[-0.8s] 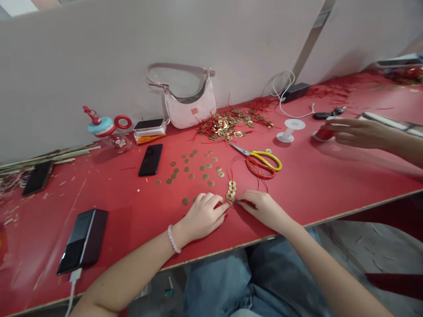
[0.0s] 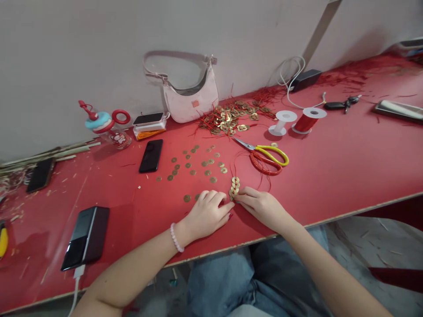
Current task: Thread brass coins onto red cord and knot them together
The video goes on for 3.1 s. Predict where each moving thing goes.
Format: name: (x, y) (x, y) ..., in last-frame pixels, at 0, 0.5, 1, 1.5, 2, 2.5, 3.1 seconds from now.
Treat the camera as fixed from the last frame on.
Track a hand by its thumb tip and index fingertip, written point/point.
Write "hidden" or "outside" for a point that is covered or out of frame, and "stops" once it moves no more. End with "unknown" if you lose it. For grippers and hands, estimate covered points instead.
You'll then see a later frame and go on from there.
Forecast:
left hand: (230, 213)/(234, 204) (229, 212)/(233, 203) (224, 204)/(226, 197) (223, 203)/(228, 196) (222, 202)/(228, 197) (224, 197)/(225, 197) (217, 194)/(217, 194)

